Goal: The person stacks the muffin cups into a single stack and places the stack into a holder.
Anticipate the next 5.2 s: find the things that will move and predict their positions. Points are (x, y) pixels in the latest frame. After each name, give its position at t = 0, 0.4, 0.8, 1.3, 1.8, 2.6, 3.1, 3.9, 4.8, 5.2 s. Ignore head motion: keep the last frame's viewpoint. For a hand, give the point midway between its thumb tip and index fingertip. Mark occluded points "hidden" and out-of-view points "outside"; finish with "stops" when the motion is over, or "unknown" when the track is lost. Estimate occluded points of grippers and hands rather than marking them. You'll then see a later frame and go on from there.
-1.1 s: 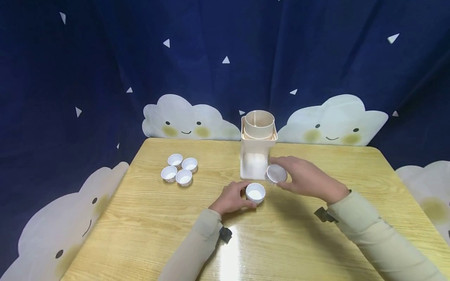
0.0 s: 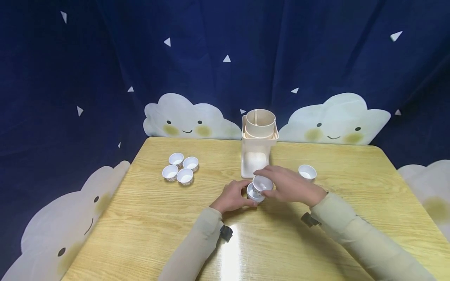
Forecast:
white muffin cup: (262, 184) (258, 185) (256, 189) stops
right hand: (260, 182) (258, 185) (258, 187) (255, 187) (268, 172) (300, 147) (309, 163) (303, 168) (299, 174) (299, 172)

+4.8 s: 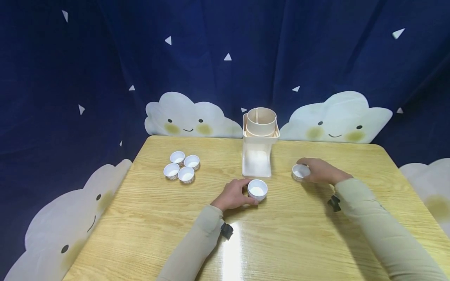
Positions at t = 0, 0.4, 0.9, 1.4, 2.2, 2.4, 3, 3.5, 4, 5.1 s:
white muffin cup: (301, 172) (300, 170) (292, 171) (279, 175) (260, 180) (261, 183) (261, 186) (259, 187) stops
right hand: (300, 173) (300, 170) (292, 170) (280, 175) (263, 180) (263, 183) (262, 185) (261, 187) (260, 185) (265, 186)

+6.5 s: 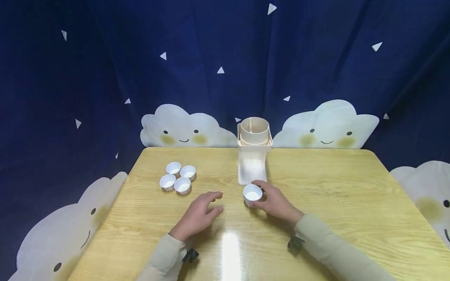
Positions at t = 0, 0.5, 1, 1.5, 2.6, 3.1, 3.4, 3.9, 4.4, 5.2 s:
white muffin cup: (167, 183) (167, 183) (167, 183) (167, 183) (168, 182) (168, 182) (168, 182) (168, 182) (163, 184) (179, 175)
left hand: (224, 201) (216, 198) (208, 196) (175, 178) (168, 182) (170, 180) (170, 180) (171, 181) (165, 182) (183, 173)

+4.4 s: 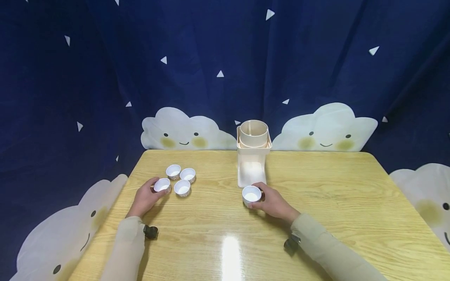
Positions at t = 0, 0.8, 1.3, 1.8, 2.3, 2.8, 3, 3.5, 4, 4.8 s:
white muffin cup: (162, 186) (178, 177) (202, 179) (227, 182) (240, 185) (250, 189) (251, 190) (252, 191) stops
left hand: (165, 184) (182, 175) (206, 178) (230, 180) (243, 184) (252, 188) stops

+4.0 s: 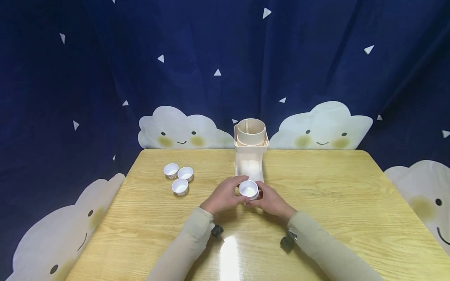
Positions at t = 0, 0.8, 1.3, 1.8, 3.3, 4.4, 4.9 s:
left hand: (250, 188) (250, 187) (248, 185) (239, 182) (179, 182) (183, 186) (183, 186)

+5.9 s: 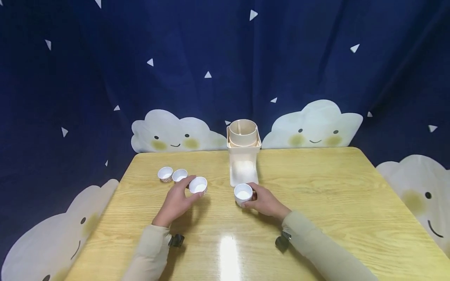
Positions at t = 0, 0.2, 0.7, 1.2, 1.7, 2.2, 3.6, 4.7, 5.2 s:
white muffin cup: (198, 186) (204, 186) (212, 188) (220, 187) (228, 185) (237, 186) (242, 189) (243, 192) (243, 192)
left hand: (201, 185) (207, 185) (215, 187) (223, 186) (231, 184) (239, 185) (244, 187) (242, 185) (236, 184)

